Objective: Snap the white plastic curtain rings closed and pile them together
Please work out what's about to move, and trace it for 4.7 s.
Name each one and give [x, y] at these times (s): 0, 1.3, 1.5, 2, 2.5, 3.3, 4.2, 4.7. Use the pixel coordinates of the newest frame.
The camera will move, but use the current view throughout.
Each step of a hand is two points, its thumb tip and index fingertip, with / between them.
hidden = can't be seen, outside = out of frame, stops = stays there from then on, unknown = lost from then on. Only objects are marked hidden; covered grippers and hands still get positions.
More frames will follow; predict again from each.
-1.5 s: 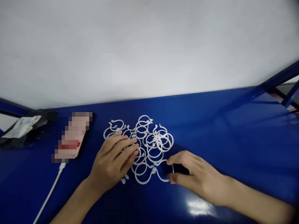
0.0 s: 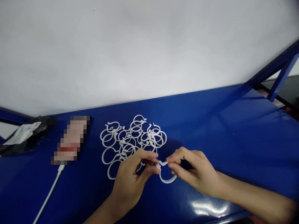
white plastic curtain ring: [168, 172] [189, 129] [194, 125] stops
white plastic curtain ring: hidden hidden hidden [155, 135] [170, 132] [183, 150] [176, 181] [176, 191]
left hand: [160, 164]/[158, 157] [149, 150]/[151, 143] [146, 149]/[148, 143] [143, 147]/[146, 145] [140, 148]/[142, 147] [152, 148]/[153, 146] [157, 158]/[160, 156] [162, 162]/[159, 154]
right hand: [170, 165]/[171, 165] [189, 124]/[186, 123] [194, 119]/[191, 113] [161, 135]/[160, 133] [178, 140]/[175, 138] [180, 138]/[176, 131] [170, 155]/[171, 151] [171, 165]/[170, 162]

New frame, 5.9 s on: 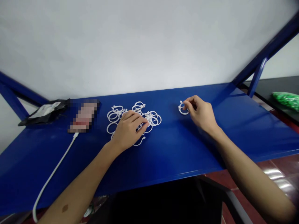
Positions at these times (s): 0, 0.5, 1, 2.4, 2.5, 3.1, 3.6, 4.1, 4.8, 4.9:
white plastic curtain ring: [156, 119] [156, 119] [156, 122] [159, 128] [159, 129] [160, 132] [159, 133] [183, 107] stops
white plastic curtain ring: hidden hidden hidden hidden hidden hidden hidden [150, 125] [156, 125] [157, 126]
left hand: [148, 123]/[147, 124] [150, 128]/[152, 122] [150, 128]/[151, 123] [152, 128]/[154, 124] [153, 128]/[154, 125] [153, 128]/[148, 125] [153, 128]/[148, 125] [148, 129]/[149, 124] [153, 130]/[155, 131] [155, 132]/[156, 133]
right hand: [184, 102]/[184, 104] [178, 106]/[178, 106] [160, 119]/[160, 117] [161, 125]/[159, 120] [161, 126]/[158, 123] [161, 130]/[160, 131] [161, 130]/[158, 131] [185, 104]/[183, 102] [160, 124]/[159, 121] [159, 126]/[158, 123]

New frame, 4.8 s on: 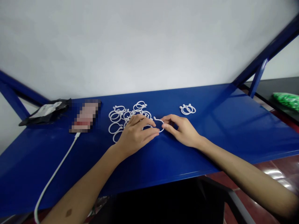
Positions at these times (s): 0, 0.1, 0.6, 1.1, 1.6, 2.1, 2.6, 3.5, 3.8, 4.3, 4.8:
white plastic curtain ring: [158, 125] [159, 126] [161, 130] [162, 137] [162, 137] [162, 137] [163, 140] [185, 107] [184, 106] [181, 105] [181, 105]
white plastic curtain ring: hidden hidden hidden hidden hidden hidden hidden [148, 131] [148, 131] [159, 130] [163, 134]
left hand: [155, 130]/[157, 131] [157, 132]/[159, 133] [156, 127]/[154, 119] [159, 133]/[151, 130] [157, 129]/[153, 129] [158, 131]/[157, 132] [157, 131]/[156, 136] [138, 122]/[145, 121] [150, 132]/[145, 133] [160, 136]/[159, 137] [156, 127]/[153, 123]
right hand: [163, 124]/[161, 121] [161, 126]/[160, 123] [164, 125]/[162, 123] [162, 132]/[162, 133] [162, 132]/[161, 134] [162, 132]/[162, 133] [163, 137]/[160, 138] [187, 102]/[188, 99] [173, 112]/[173, 109] [162, 128]/[159, 125] [162, 129]/[162, 130]

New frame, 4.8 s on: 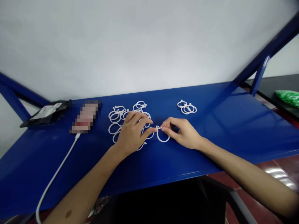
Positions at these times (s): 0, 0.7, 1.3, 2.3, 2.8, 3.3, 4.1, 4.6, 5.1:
white plastic curtain ring: [163, 134] [163, 139] [182, 105] stops
white plastic curtain ring: [141, 105] [141, 105] [141, 105] [140, 105] [151, 105] [178, 112] stops
white plastic curtain ring: hidden hidden hidden hidden [146, 122] [156, 125] [157, 124] [161, 128] [159, 135]
left hand: [156, 127]/[153, 123] [156, 127]/[152, 132] [139, 113]/[138, 118] [135, 110]/[134, 115] [135, 114]/[136, 114] [158, 132]/[158, 116] [158, 128]/[152, 118] [155, 124]/[151, 127] [155, 128]/[149, 130]
right hand: [162, 129]/[163, 130] [162, 134]/[162, 135] [186, 102]/[187, 103] [145, 106]/[142, 102] [157, 107]/[154, 105] [165, 126]/[159, 121] [156, 125]/[158, 125] [160, 122]/[158, 121] [159, 131]/[158, 132]

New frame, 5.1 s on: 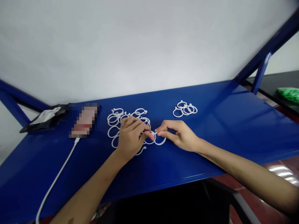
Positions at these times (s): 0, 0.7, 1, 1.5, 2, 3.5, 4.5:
white plastic curtain ring: [160, 138] [179, 108] [172, 109] stops
white plastic curtain ring: [141, 112] [143, 112] [143, 112] [157, 126] [162, 132] [177, 111] [177, 111]
white plastic curtain ring: [149, 138] [149, 138] [149, 138] [149, 138] [149, 138] [149, 138] [159, 134]
left hand: [155, 130]/[149, 133] [144, 114]/[146, 109] [147, 112]/[148, 112] [152, 120]/[148, 124] [155, 126]/[151, 125] [149, 132]/[148, 133] [154, 129]/[153, 125]
right hand: [159, 134]/[158, 135] [181, 104]/[178, 101] [178, 105]/[175, 103] [159, 128]/[157, 123] [160, 128]/[158, 127] [173, 109]/[170, 106] [160, 129]/[156, 127]

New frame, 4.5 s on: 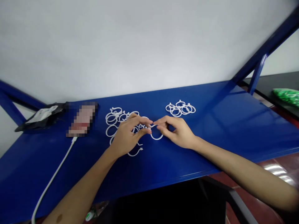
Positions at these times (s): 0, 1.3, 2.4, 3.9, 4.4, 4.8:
white plastic curtain ring: hidden hidden [144, 125] [149, 127] [155, 138] [156, 140]
left hand: [152, 128]/[151, 124] [149, 126]/[149, 130] [136, 127]/[143, 120] [149, 124]/[150, 119] [152, 126]/[149, 130] [153, 128]/[150, 132]
right hand: [158, 128]/[154, 125] [157, 130]/[155, 131] [164, 114]/[161, 112] [156, 133]/[153, 131] [155, 133]/[155, 133] [157, 135]/[154, 138]

